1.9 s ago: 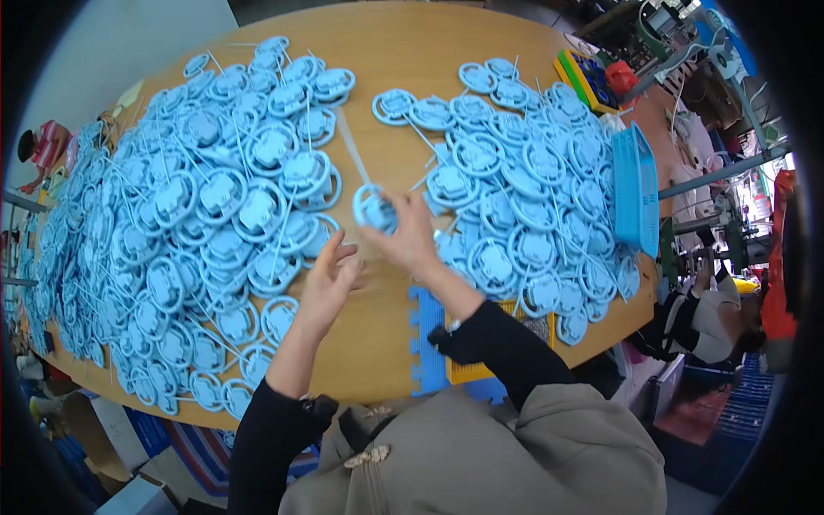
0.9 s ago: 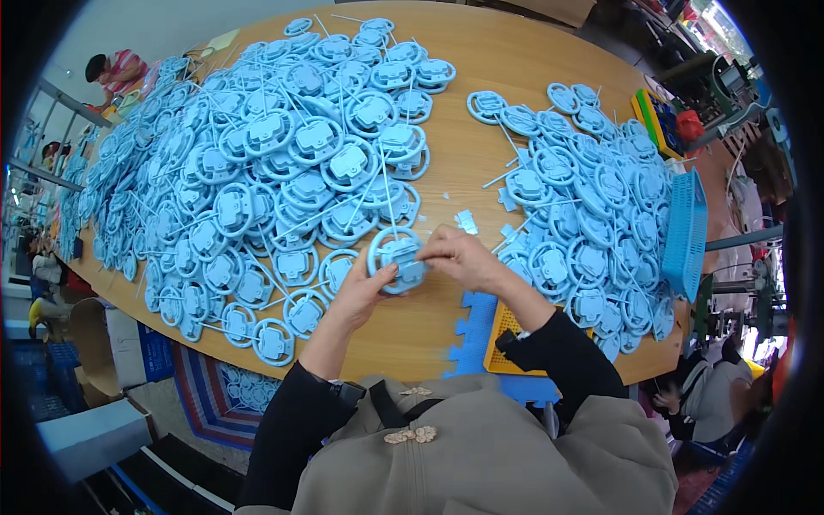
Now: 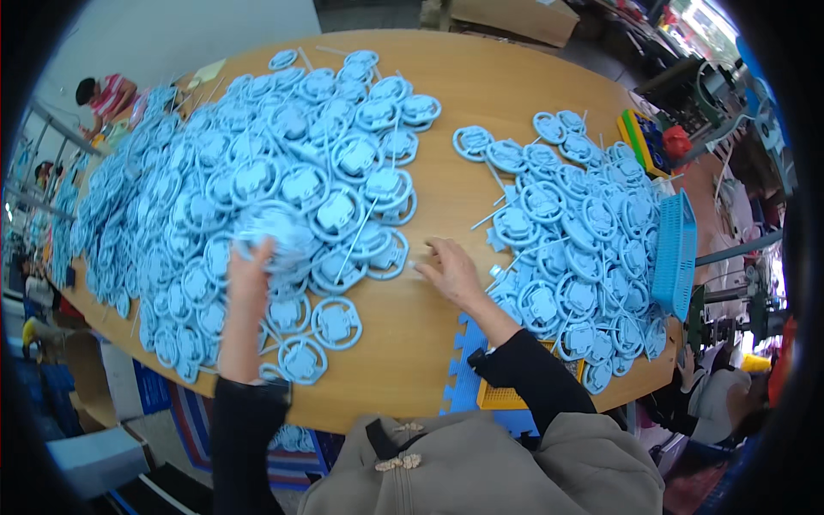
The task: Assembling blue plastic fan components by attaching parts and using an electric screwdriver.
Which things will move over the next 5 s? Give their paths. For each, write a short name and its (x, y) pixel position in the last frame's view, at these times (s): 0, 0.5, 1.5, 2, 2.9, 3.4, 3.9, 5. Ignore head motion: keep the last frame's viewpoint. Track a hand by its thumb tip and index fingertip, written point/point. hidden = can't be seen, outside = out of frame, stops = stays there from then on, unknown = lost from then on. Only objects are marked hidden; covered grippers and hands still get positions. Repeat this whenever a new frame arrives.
blue plastic wheel with rod: hidden hidden (409, 339) (381, 354) (360, 301) (370, 316) (211, 215) hidden
blue plastic wheel with rod: hidden hidden (476, 231) (476, 231) (476, 231) (476, 231) (471, 231) (355, 361)
small blue cover plate: (457, 271) (457, 271) (457, 271) (447, 265) (373, 305) (371, 324) (213, 216) hidden
left hand: (266, 239)/(259, 235) (228, 221)/(202, 197) (411, 350)/(402, 303) (373, 351)/(361, 332) (364, 317)/(345, 304) (379, 339)/(345, 311) (211, 221)/(193, 200) (354, 357)/(352, 348)
right hand: (417, 272)/(425, 248) (489, 157)/(490, 146) (491, 271)/(487, 254) (454, 278)/(456, 268) (384, 302)/(382, 302) (386, 315)/(383, 297) (457, 247)/(463, 214) (504, 273)/(506, 264)

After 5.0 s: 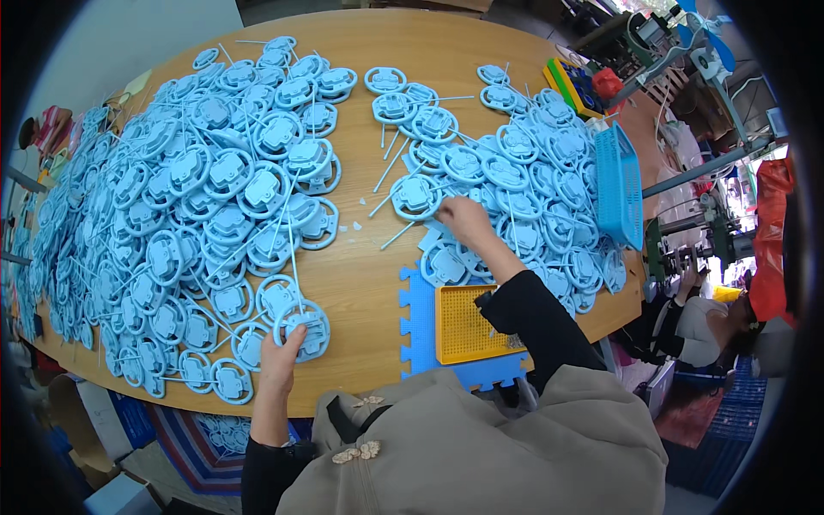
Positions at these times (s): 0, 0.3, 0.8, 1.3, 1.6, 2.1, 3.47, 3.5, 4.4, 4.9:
blue plastic wheel with rod: (385, 80) (385, 80) (385, 80) (385, 80) (385, 80) (385, 80) (385, 80) (385, 80) (384, 74) (386, 128)
blue plastic wheel with rod: (301, 330) (313, 324) (311, 311) (300, 312) (305, 311) (279, 292) hidden hidden hidden hidden
blue plastic wheel with rod: (394, 108) (394, 108) (394, 108) (394, 108) (394, 108) (394, 108) (394, 108) (394, 108) (396, 115) (360, 197)
small blue cover plate: hidden (430, 228) (366, 238) (317, 312) (319, 311) (293, 297) hidden hidden hidden hidden
left hand: (301, 327)/(300, 320) (316, 322)/(314, 314) (304, 308)/(309, 297) (307, 315)/(303, 289) (318, 319)/(304, 289) (293, 301)/(276, 280) (290, 357)/(281, 336) (296, 354)/(288, 332) (402, 140)/(400, 103) (360, 226)/(364, 184)
right hand: (442, 223)/(443, 214) (437, 236)/(435, 219) (370, 240)/(372, 234) (346, 312)/(326, 295) (331, 301)/(325, 284) (300, 287)/(299, 271) (444, 142)/(463, 124) (468, 138)/(488, 123) (393, 88)/(401, 75) (376, 150)/(390, 127)

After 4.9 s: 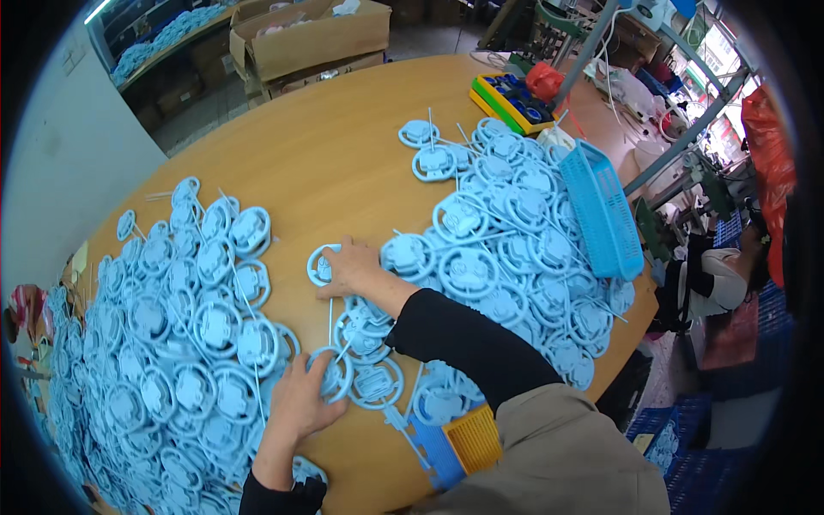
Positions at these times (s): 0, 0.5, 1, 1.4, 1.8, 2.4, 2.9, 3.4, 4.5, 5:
blue plastic wheel with rod: (327, 265) (335, 304) stops
blue plastic wheel with rod: (328, 375) outside outside (285, 499) (284, 469) outside outside outside (351, 501) (225, 484)
small blue cover plate: (394, 418) (394, 418) (394, 418) (394, 418) (394, 418) (394, 418) (389, 447) (381, 440) (357, 505) hidden
left hand: (341, 402)/(328, 355) outside/(328, 508) outside (285, 506)/(265, 507) (279, 475)/(257, 480) outside/(282, 514) outside outside (364, 506)/(332, 493) (225, 488)/(194, 487)
right hand: (327, 293)/(333, 254) (499, 345)/(503, 308) (427, 489)/(412, 475) (318, 475)/(282, 464) (319, 446)/(284, 427) (442, 377)/(437, 363) (400, 432)/(398, 429) (393, 437)/(388, 424) (356, 492)/(345, 477) (554, 380)/(553, 360)

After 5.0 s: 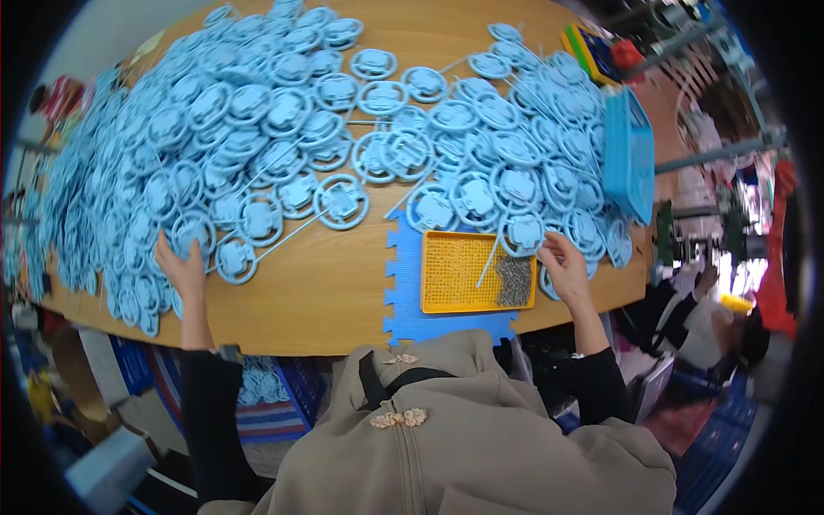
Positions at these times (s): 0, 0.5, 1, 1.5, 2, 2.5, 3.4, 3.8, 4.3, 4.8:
blue plastic wheel with rod: (341, 201) (341, 201) (341, 201) (341, 201) (341, 201) (341, 201) (316, 181) (137, 160) (296, 177) (307, 174)
blue plastic wheel with rod: (431, 209) (431, 209) (431, 209) (365, 201) (272, 182) (280, 183) (272, 166) hidden hidden hidden
yellow tray of screws: (478, 272) (480, 276) (401, 268) (394, 271) stops
blue foam mat: (407, 283) (411, 291) (328, 280) (327, 291) stops
small blue cover plate: hidden hidden hidden hidden (421, 196) (407, 181) (392, 193) (366, 189) (320, 179) (327, 177)
left hand: (189, 242)/(160, 232) (419, 277)/(392, 244) (335, 284)/(312, 262) (365, 220)/(368, 174) (282, 206)/(264, 153) (295, 189)/(254, 160) (316, 198)/(335, 159) (135, 158)/(127, 163) (297, 195)/(281, 184) (319, 193)/(295, 174)
right hand: (538, 250)/(543, 235) (519, 289)/(526, 273) (464, 271)/(466, 257) (462, 210)/(460, 174) (455, 186)/(455, 163) (419, 188)/(424, 168) (402, 190)/(396, 180) (375, 179)/(365, 172) (336, 182)/(338, 175) (343, 174)/(344, 177)

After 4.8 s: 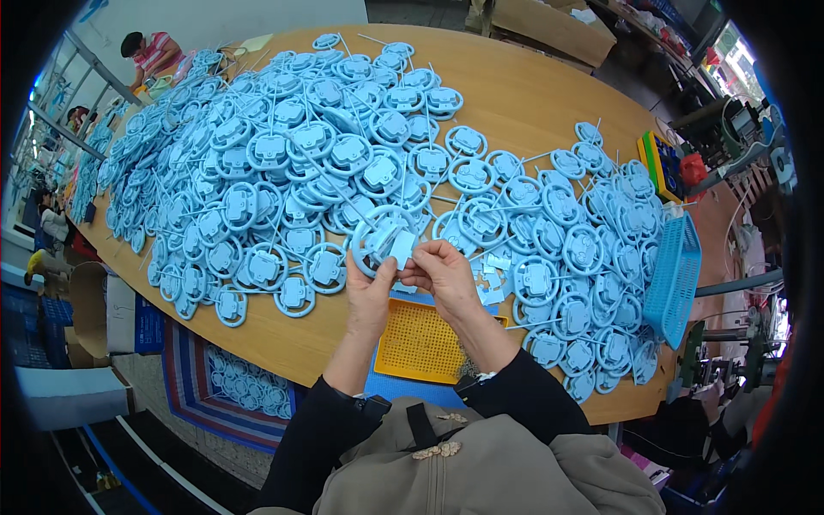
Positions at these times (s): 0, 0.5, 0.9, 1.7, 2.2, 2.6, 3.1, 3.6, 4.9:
blue plastic wheel with rod: (385, 242) (378, 239) (391, 247) (267, 148) hidden hidden hidden hidden hidden
blue plastic wheel with rod: (483, 220) (483, 220) (483, 220) (491, 213) (407, 276) (360, 279) (394, 256) (391, 267) hidden
blue plastic wheel with rod: (455, 232) (455, 232) (455, 232) (455, 232) (455, 232) (455, 232) (455, 232) (455, 232) (436, 270)
small blue cover plate: hidden hidden hidden (444, 287) (444, 287) (437, 284) (403, 259) (396, 274) hidden
left hand: (390, 260)/(373, 236) (368, 252)/(366, 237) (390, 263)/(370, 239) (267, 142)/(250, 151) (401, 269)/(404, 257) (348, 278)/(346, 260) (399, 270)/(378, 244) (390, 279)/(379, 258) (434, 279)/(433, 269)
right hand: (416, 251)/(416, 252) (413, 258)/(413, 259) (423, 248)/(431, 235) (486, 238)/(492, 216) (449, 297)/(447, 278) (447, 287)/(445, 278) (409, 263)/(412, 261) (404, 267)/(406, 256) (469, 269)/(455, 271)

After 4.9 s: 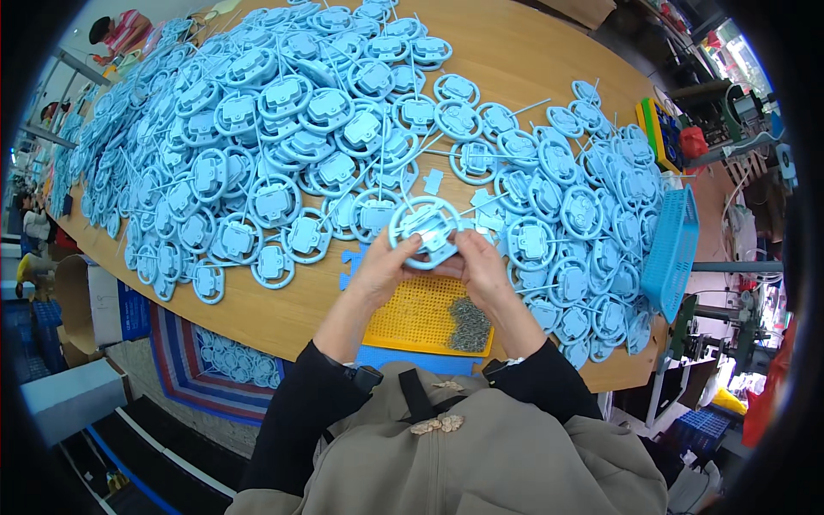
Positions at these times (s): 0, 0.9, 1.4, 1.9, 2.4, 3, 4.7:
blue plastic wheel with rod: (425, 232) (333, 227) (324, 220) (359, 217) (367, 230) (353, 212) hidden
small blue cover plate: (391, 251) (391, 251) (397, 230) (372, 222) (371, 237) (358, 221) hidden
left hand: (423, 243)/(422, 231) (329, 237)/(325, 215) (327, 232)/(315, 210) (365, 236)/(347, 207) (371, 250)/(345, 225) (361, 229)/(344, 202) (327, 219)/(335, 203)
right hand: (461, 231)/(446, 233) (403, 247)/(409, 242) (403, 235)/(409, 232) (385, 220)/(389, 214) (381, 233)/(383, 224) (373, 211)/(378, 209) (454, 244)/(453, 237)

